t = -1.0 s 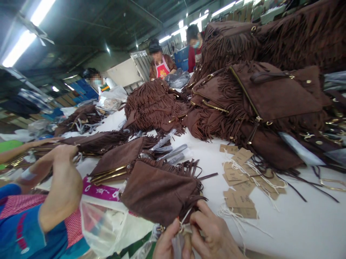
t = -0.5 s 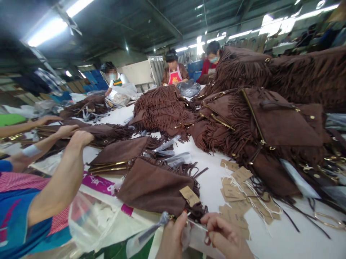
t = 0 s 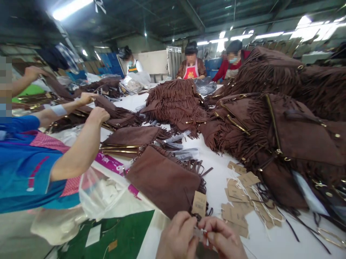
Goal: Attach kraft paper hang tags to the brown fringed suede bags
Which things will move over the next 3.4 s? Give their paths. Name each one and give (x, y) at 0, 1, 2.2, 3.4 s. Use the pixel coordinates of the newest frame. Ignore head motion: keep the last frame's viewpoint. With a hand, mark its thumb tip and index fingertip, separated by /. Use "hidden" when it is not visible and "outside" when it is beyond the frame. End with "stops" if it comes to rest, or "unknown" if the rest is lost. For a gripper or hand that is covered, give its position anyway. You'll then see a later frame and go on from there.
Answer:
kraft paper hang tag: (200, 204) (198, 227) (198, 229) (192, 242)
left hand: (194, 238)/(200, 224) (189, 227)/(196, 233) (193, 221)/(189, 220) (186, 222)/(185, 226)
right hand: (209, 234)/(207, 237) (206, 227)/(207, 233) (202, 237)/(197, 217) outside

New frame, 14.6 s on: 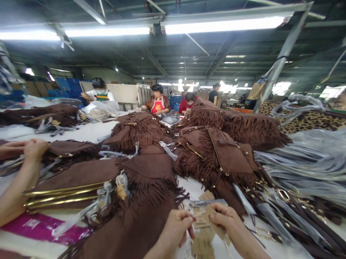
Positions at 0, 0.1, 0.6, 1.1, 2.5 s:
brown fringed suede bag: (132, 234) (132, 234) (132, 234) (132, 234) (119, 254)
kraft paper hang tag: (216, 221) (218, 229) (200, 248) outside hidden
left hand: (193, 218)/(197, 223) (188, 226)/(191, 231) (184, 252)/(178, 255) (176, 250)/(173, 257) (162, 258)/(169, 238)
right hand: (210, 216)/(207, 215) (213, 223)/(210, 222) outside/(198, 239) unknown

